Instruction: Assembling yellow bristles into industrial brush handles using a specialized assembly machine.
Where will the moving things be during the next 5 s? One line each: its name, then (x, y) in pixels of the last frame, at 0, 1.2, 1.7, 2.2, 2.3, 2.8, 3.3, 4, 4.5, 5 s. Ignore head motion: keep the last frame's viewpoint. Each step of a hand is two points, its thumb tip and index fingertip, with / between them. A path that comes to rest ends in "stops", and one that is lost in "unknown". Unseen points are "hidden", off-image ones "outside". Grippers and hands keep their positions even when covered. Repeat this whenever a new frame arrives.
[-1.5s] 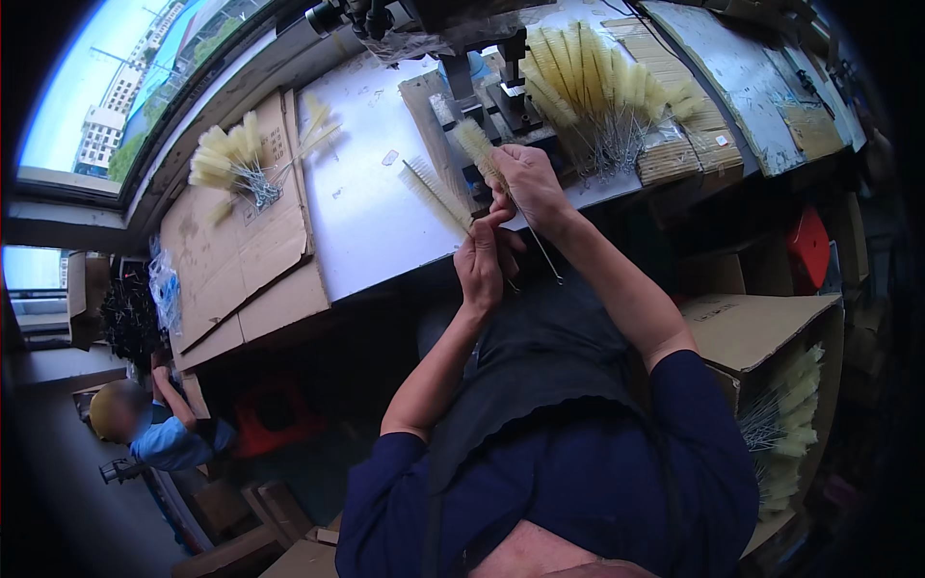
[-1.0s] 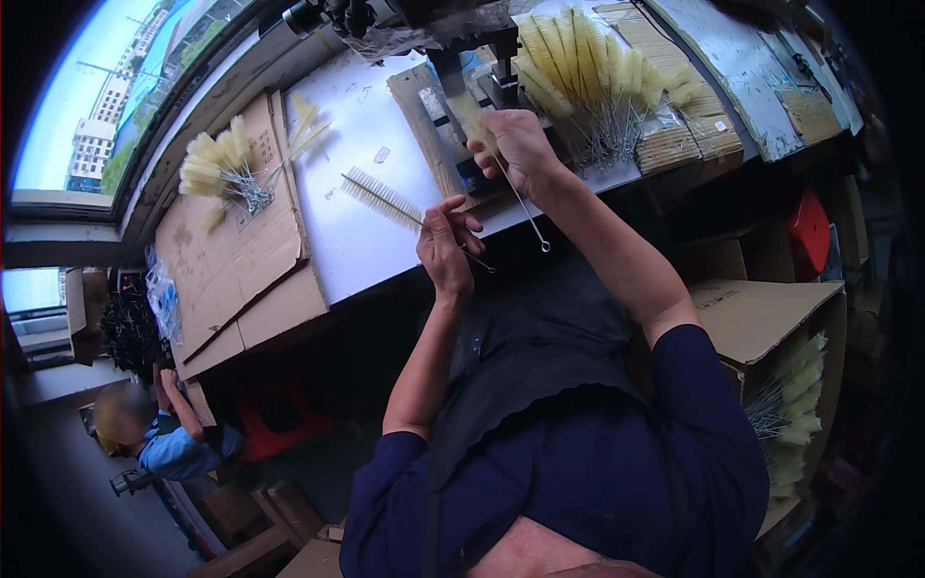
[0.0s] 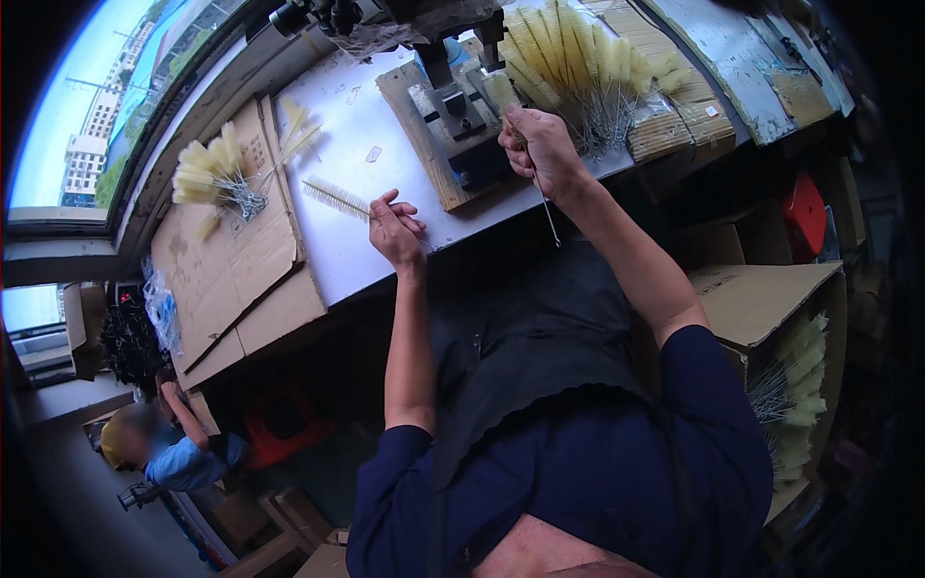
yellow bristle brush with wire handle: (515, 127) (556, 81) hidden hidden hidden hidden hidden hidden hidden hidden
yellow bristle brush with wire handle: (351, 207) (353, 203) (386, 183) (481, 146) (473, 138) (447, 95) (490, 146) (522, 112) (527, 110) hidden
left hand: (372, 203)/(397, 191) (376, 206)/(398, 196) (411, 196)/(434, 190) (479, 204)/(503, 214) (453, 204)/(482, 206) (414, 202)/(443, 197) (385, 203)/(398, 197) (386, 204)/(398, 200) (387, 205)/(400, 202) (393, 195)/(404, 196)
right hand: (509, 108)/(510, 130) (538, 72)/(544, 89) (518, 97)/(533, 86) (458, 130)/(456, 150) (456, 117)/(450, 141) (478, 78)/(447, 127) (473, 118)/(472, 142) (511, 93)/(513, 111) (515, 96)/(519, 113) (571, 71)/(576, 60)

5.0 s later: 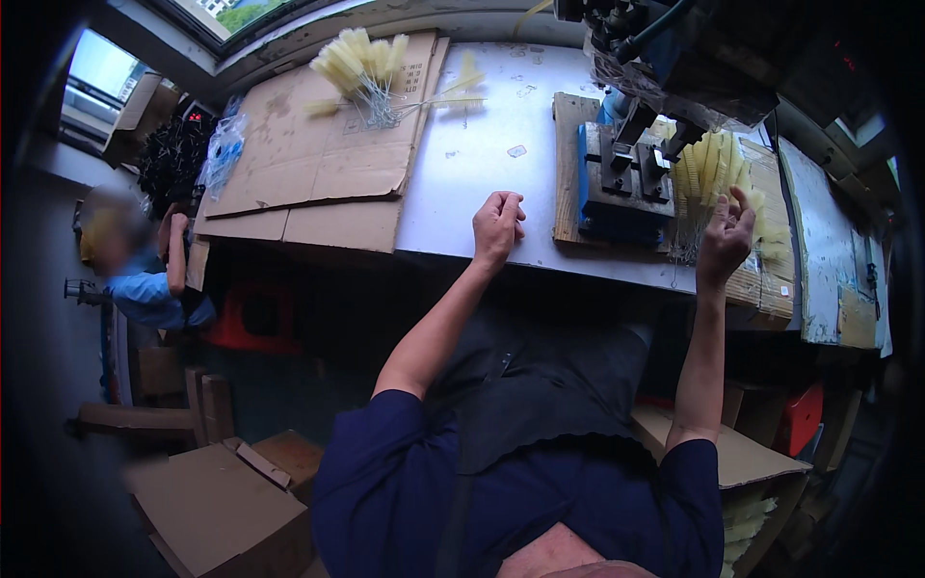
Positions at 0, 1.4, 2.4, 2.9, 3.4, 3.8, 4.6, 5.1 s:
small bunch of yellow brushes: (457, 90) (471, 48) hidden hidden hidden hidden hidden hidden
large bunch of yellow brushes: (364, 75) (364, 75) (351, 75) (359, 66) (409, 100) (420, 78) (432, 97) (435, 131)
left hand: (517, 195)/(523, 202) (459, 82)/(453, 71) (365, 104)/(334, 112) (423, 94)/(411, 87) (457, 150)/(450, 135) (357, 105)/(361, 97) (389, 68)/(389, 67) (388, 160)/(398, 150)
right hand: (718, 200)/(725, 193) (515, 238)/(519, 241) (509, 240)/(515, 243) (518, 237)/(522, 243) (503, 239)/(505, 237) (483, 230)/(485, 223) (484, 223)/(479, 203) (492, 229)/(496, 227)

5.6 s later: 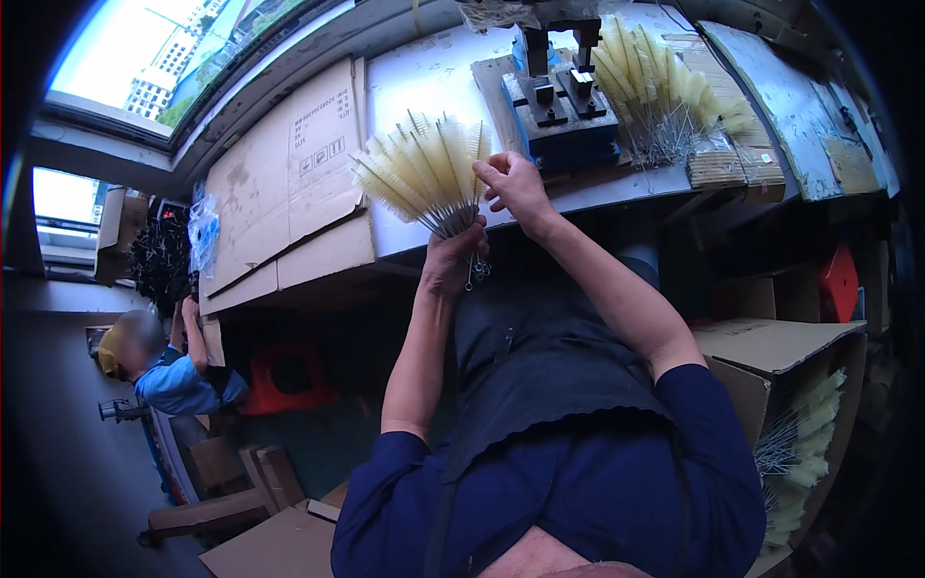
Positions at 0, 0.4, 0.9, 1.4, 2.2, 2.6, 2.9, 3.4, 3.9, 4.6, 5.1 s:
large bunch of yellow brushes: (431, 185) (461, 189) (489, 200) (508, 197) (420, 152) (422, 149) (421, 153) (420, 153) (417, 155) (414, 163) (435, 160)
yellow bristle brush with wire handle: (478, 171) (508, 182) (579, 155) (639, 118) (566, 122) (560, 121) (540, 139) (598, 122) (605, 121) (628, 116) hidden
left hand: (482, 226)/(481, 214) (517, 238)/(514, 228) (550, 254)/(548, 234) (563, 259)/(560, 233) (477, 176)/(470, 167) (475, 174)/(475, 170) (474, 175)/(473, 171) (454, 171)/(470, 170) (453, 174)/(468, 169) (455, 178)/(463, 171) (482, 186)/(487, 182)
right hand: (480, 163)/(488, 168) (495, 183)/(494, 184) (585, 135)/(570, 141) (653, 109)/(631, 115) (561, 101)/(554, 114) (566, 80)/(536, 107) (540, 119)/(530, 135) (598, 107)/(593, 124) (598, 99)/(598, 118) (624, 99)/(620, 120) (569, 116)/(572, 110)

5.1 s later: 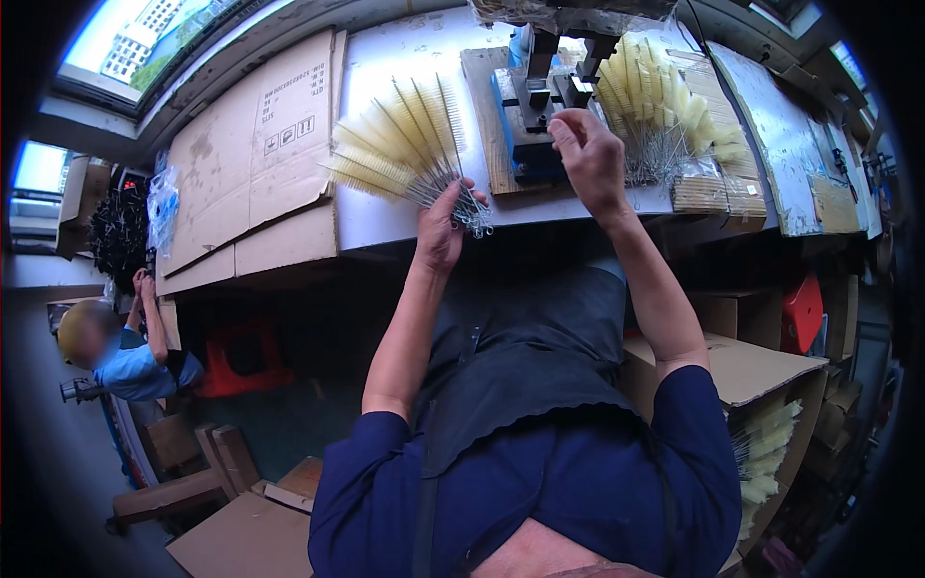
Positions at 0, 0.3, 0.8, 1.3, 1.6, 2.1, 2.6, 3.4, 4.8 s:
large bunch of yellow brushes: (408, 153) (436, 166) (432, 163) (408, 155) (405, 150) (407, 145) (410, 139) (405, 141) (403, 139)
yellow bristle brush with wire handle: hidden (496, 148) (583, 140) (565, 147) (554, 137) (549, 85) (541, 136) (590, 130) (669, 127)
left hand: (454, 185)/(460, 180) (489, 206)/(491, 190) (486, 193)/(499, 186) (462, 188)/(460, 185) (461, 185)/(460, 179) (464, 185)/(460, 178) (472, 178)/(465, 176) (466, 179)/(458, 176) (461, 183)/(452, 178)
right hand: (559, 124)/(562, 116) (481, 149)/(482, 155) (582, 141)/(550, 143) (571, 137)/(553, 159) (555, 119)/(539, 140) (568, 88)/(524, 118) (544, 122)/(523, 146) (594, 108)/(583, 129) (669, 113)/(651, 126)

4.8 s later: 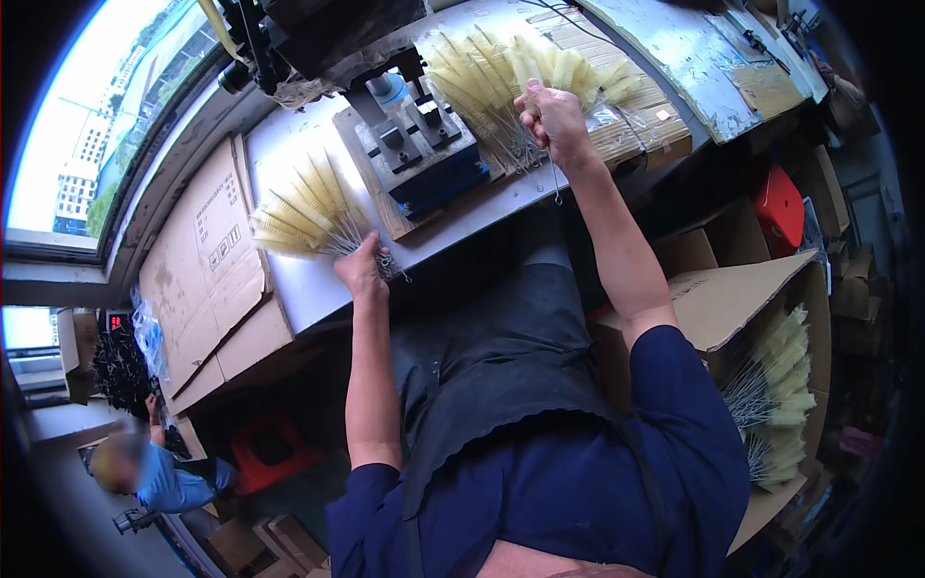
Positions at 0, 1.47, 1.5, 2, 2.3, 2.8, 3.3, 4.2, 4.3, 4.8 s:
yellow bristle brush with wire handle: hidden (413, 160) (415, 158) (365, 171) (347, 220) (369, 210) (452, 156) (451, 140) stops
right hand: (529, 85)/(519, 106) (408, 144)/(403, 173) (408, 139)/(401, 170) (384, 118)/(379, 161) (354, 179)/(361, 188) (357, 206)/(363, 206) (451, 138)/(441, 153) (451, 122)/(448, 135) stops

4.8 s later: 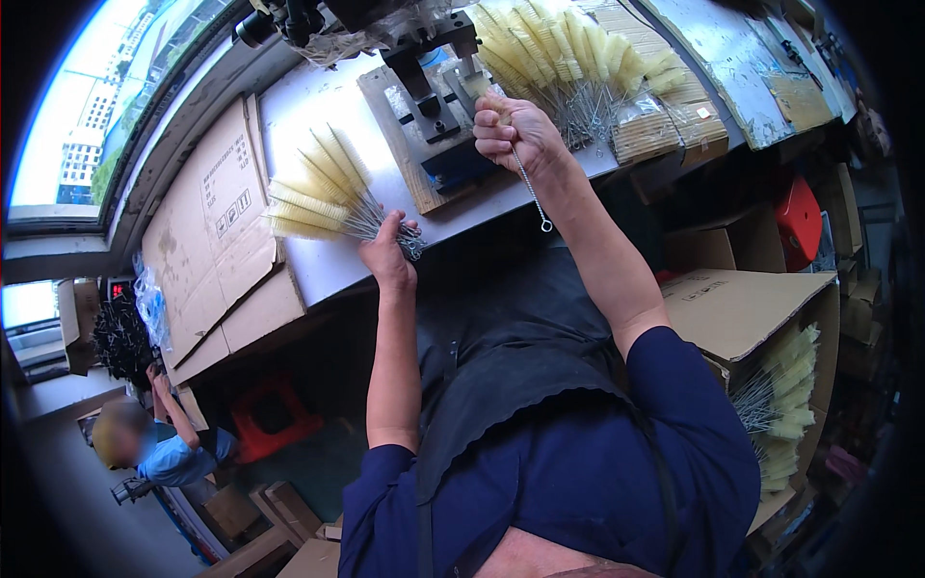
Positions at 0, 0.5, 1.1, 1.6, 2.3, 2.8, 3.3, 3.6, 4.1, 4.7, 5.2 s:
large bunch of yellow brushes: (327, 197) (326, 202) (319, 217) (370, 206) (328, 206) (316, 199) (317, 199) (317, 200) (316, 198) (319, 208) (355, 208)
yellow bristle brush with wire handle: hidden hidden hidden (426, 172) (447, 130) (397, 131) (463, 135) (488, 114) (496, 108) (590, 44) hidden
left hand: (397, 214)/(387, 209) (387, 212)/(379, 207) (372, 229)/(379, 224) (439, 248)/(442, 234) (392, 222)/(389, 216) (379, 209)/(377, 207) (381, 210)/(377, 209) (381, 211)/(377, 211) (380, 209)/(376, 208) (382, 216)/(371, 213) (436, 241)/(424, 230)
right hand: (491, 93)/(489, 104) (492, 91)/(491, 102) (549, 57)/(561, 53) (415, 174)/(416, 186) (449, 107)/(439, 132) (411, 94)/(405, 126) (464, 112)/(446, 141) (487, 91)/(477, 118) (483, 83)/(489, 108) (582, 26)/(594, 37) (399, 167)/(407, 176)

